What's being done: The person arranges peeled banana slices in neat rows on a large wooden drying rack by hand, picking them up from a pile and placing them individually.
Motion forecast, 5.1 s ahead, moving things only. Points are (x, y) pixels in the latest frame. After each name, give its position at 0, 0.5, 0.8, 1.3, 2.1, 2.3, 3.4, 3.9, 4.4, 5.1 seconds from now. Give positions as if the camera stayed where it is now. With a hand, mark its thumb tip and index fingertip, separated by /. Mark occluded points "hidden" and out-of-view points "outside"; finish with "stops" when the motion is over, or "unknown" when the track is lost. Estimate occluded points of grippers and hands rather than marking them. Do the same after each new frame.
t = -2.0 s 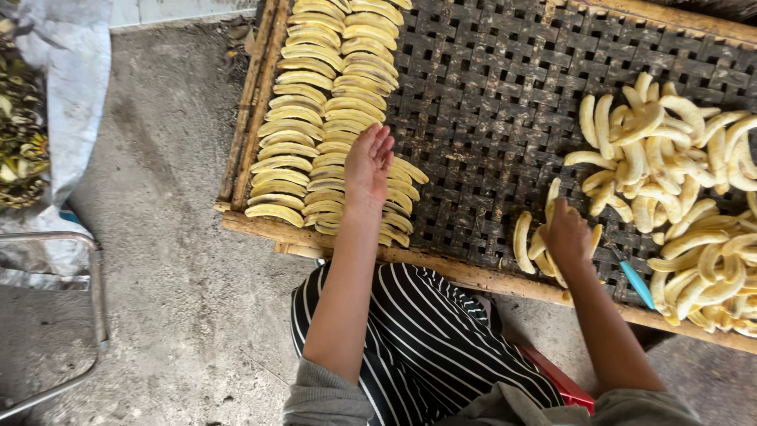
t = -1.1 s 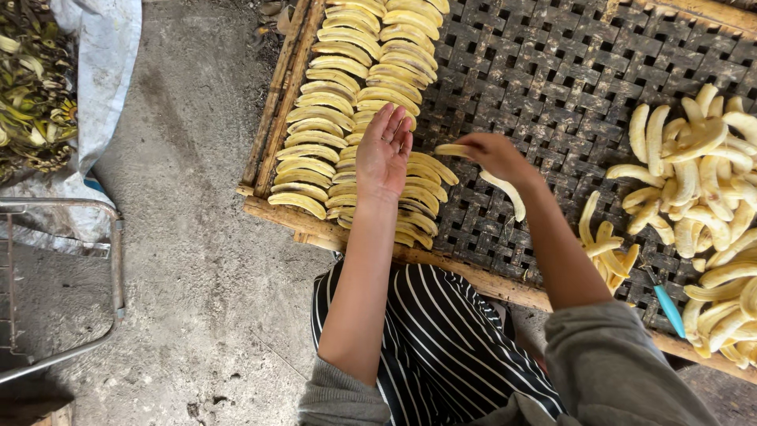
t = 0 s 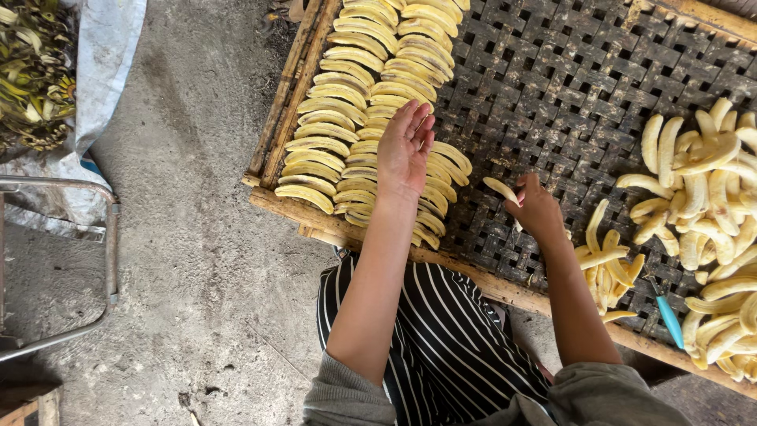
bunch of banana slices: (607, 265) (607, 265) (607, 265) (607, 265) (607, 265) (602, 286) (547, 246) (594, 270) (473, 156) (394, 106)
peeled banana slice: (503, 191) (480, 130) (462, 126) (456, 148) (456, 148) (456, 148) (456, 148) (456, 148) hidden hidden
peeled banana slice: hidden hidden hidden hidden hidden hidden hidden hidden (542, 212) (443, 127)
peeled banana slice: (619, 315) (619, 315) (619, 315) (619, 315) (619, 315) (619, 315) hidden (585, 311) (583, 252) (583, 252)
left hand: (408, 107)/(416, 102) (415, 108)/(422, 103) (411, 109)/(420, 103) (419, 116)/(428, 112) (559, 255)/(539, 243) (566, 260)/(548, 253) (527, 208)/(555, 216) (573, 219)/(603, 235) (453, 109)/(478, 120) (353, 89)/(378, 74)
right hand: (510, 203)/(522, 188) (466, 140)/(468, 129) (469, 125)/(468, 125) (477, 156)/(480, 147) (624, 265)/(654, 272) (614, 271)/(637, 283) (588, 274)/(604, 253) (585, 329)/(586, 304) (537, 221)/(543, 201) (462, 127)/(463, 128)

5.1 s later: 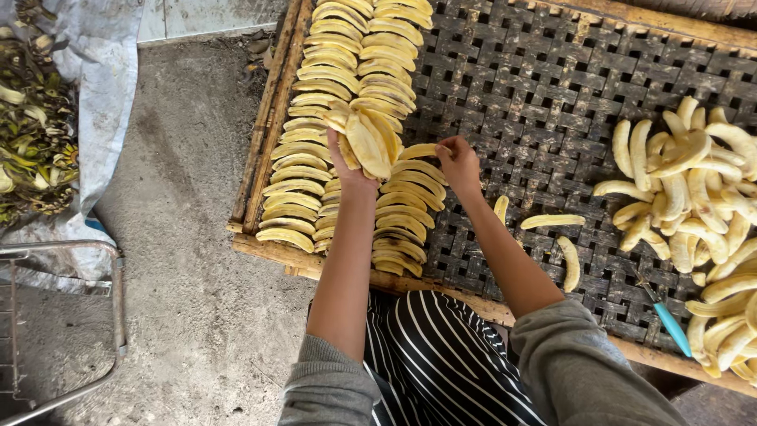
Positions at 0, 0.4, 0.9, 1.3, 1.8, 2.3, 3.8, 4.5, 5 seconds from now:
bunch of banana slices: (367, 138) (384, 136) (376, 134) (366, 140) (380, 138) (358, 146) (385, 132) (368, 138) (360, 137)
peeled banana slice: hidden hidden (390, 121) (426, 141) (429, 144) (433, 147) hidden hidden hidden
peeled banana slice: hidden hidden hidden hidden hidden hidden (389, 122) (385, 105) (438, 110)
left hand: (327, 127)/(351, 110) (350, 126)/(375, 114) (343, 129)/(368, 113) (329, 134)/(349, 115) (349, 127)/(373, 113) (328, 137)/(348, 122) (361, 116)/(383, 105) (340, 128)/(363, 109) (330, 132)/(351, 113)
right hand: (439, 148)/(441, 149) (422, 139)/(426, 134) (410, 131)/(400, 108) (436, 137)/(432, 134) (401, 123)/(404, 126) (434, 120)/(426, 122) (371, 128)/(384, 110) (392, 90)/(397, 80) (460, 107)/(462, 105)

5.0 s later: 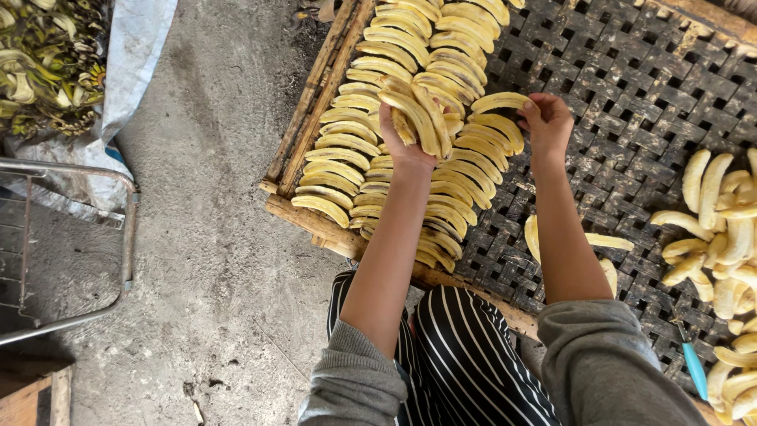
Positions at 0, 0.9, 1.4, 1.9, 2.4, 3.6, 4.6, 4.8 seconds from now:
bunch of banana slices: (416, 116) (452, 118) (461, 121) (415, 126) (452, 131) (436, 133) (435, 125) (432, 123)
peeled banana slice: hidden hidden (496, 131) (507, 104) stops
peeled banana slice: hidden hidden hidden hidden hidden hidden (463, 96) (508, 71)
left hand: (384, 103)/(411, 87) (425, 96)/(455, 91) (442, 96)/(466, 91) (383, 107)/(410, 94) (427, 115)/(452, 102) (408, 119)/(432, 106) (411, 104)/(431, 96) (410, 104)/(429, 95)
right hand: (526, 103)/(529, 101) (499, 92)/(500, 87) (495, 115)/(504, 118) (533, 101)/(533, 99) (527, 106)/(528, 101) (508, 85)/(505, 86) (479, 100)/(484, 84) (524, 71)/(519, 64)

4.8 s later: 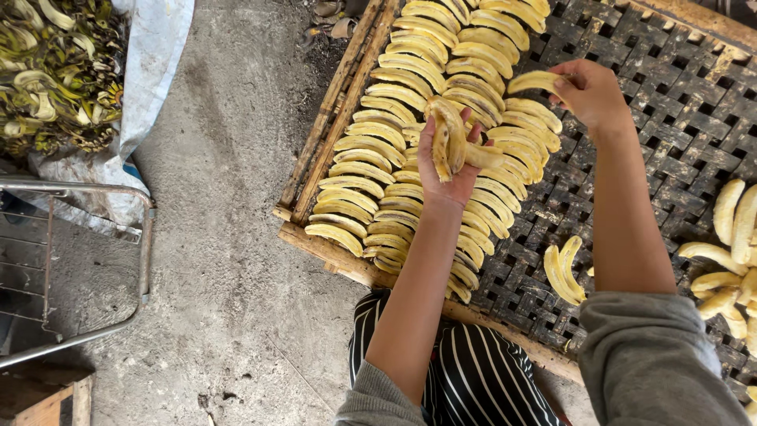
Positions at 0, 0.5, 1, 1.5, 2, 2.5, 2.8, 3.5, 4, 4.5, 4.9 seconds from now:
bunch of banana slices: (451, 140) (456, 141) (469, 143) (462, 142) (466, 145) (476, 139) (464, 136) (471, 142) (479, 136) (481, 128) (486, 163)
peeled banana slice: hidden hidden (476, 114) (530, 63) (540, 75) (542, 75) (542, 75) (542, 75) hidden hidden hidden
peeled banana slice: hidden hidden hidden hidden hidden hidden (464, 147) (550, 49) (547, 58) (551, 64) (551, 64)
peeled banana slice: hidden hidden hidden hidden hidden hidden hidden hidden hidden (482, 121) (490, 94)
left hand: (428, 120)/(449, 109) (435, 119)/(453, 109) (454, 118)/(473, 113) (442, 117)/(455, 106) (446, 117)/(460, 106) (457, 112)/(481, 103) (444, 118)/(472, 105) (445, 119)/(460, 114) (447, 115)/(479, 103) (466, 115)/(469, 96) (463, 124)/(480, 129)
right hand: (553, 82)/(548, 74) (547, 87)/(544, 79) (466, 121)/(480, 118) (556, 57)/(553, 51) (565, 78)/(565, 71) (492, 128)/(496, 114) (472, 163)/(459, 153) (581, 47)/(581, 40) (571, 69)/(565, 64) (482, 148)/(488, 121) (508, 87)/(505, 81)

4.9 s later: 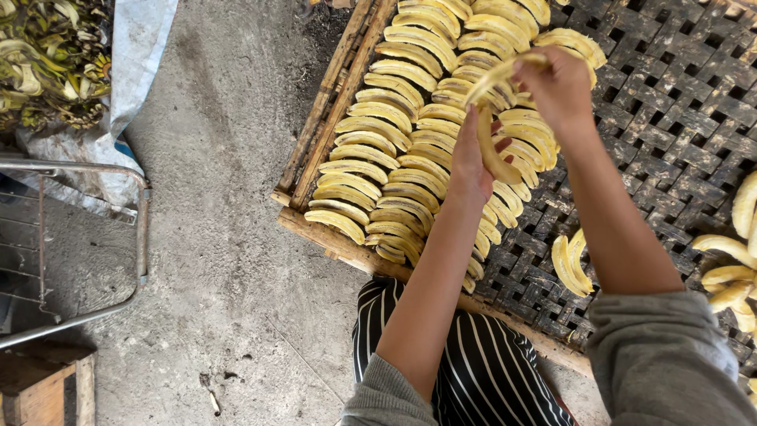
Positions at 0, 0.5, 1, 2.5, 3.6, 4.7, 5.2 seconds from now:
bunch of banana slices: (492, 148) (496, 145) (503, 130) (547, 188) (517, 175) (521, 191) (514, 180)
peeled banana slice: (499, 73) (588, 26) (581, 39) (581, 39) (581, 39) hidden hidden
peeled banana slice: (563, 265) (563, 265) (563, 265) (563, 265) (596, 16) (589, 30) (589, 30)
left hand: (470, 106)/(487, 111) (477, 120)/(486, 112) (490, 115)/(492, 106) (534, 141)/(548, 152) (482, 134)/(495, 134) (489, 149)/(502, 152) (480, 140)/(492, 141)
right hand: (519, 66)/(515, 60) (618, 29)/(617, 24) (563, 74)/(561, 67) (599, 203)/(596, 190) (628, 30)/(624, 20) (558, 249)/(566, 245) (638, 14)/(636, 7)

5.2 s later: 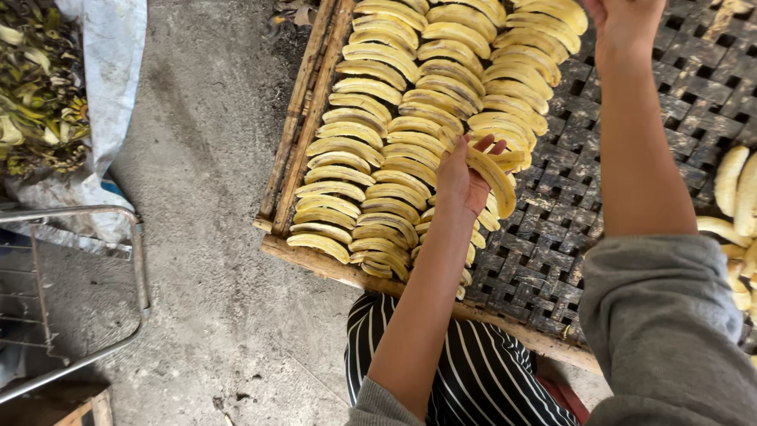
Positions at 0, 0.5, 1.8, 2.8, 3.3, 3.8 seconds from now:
bunch of banana slices: (494, 176) (498, 182) (511, 200) (500, 177) (502, 155) (455, 157)
peeled banana slice: hidden hidden (511, 203) (501, 179) (500, 156) (525, 82)
left hand: (456, 139)/(468, 139) (463, 143)/(476, 141) (483, 162)/(499, 164) (464, 141)/(478, 139) (455, 128)/(484, 118) (429, 148)/(433, 140)

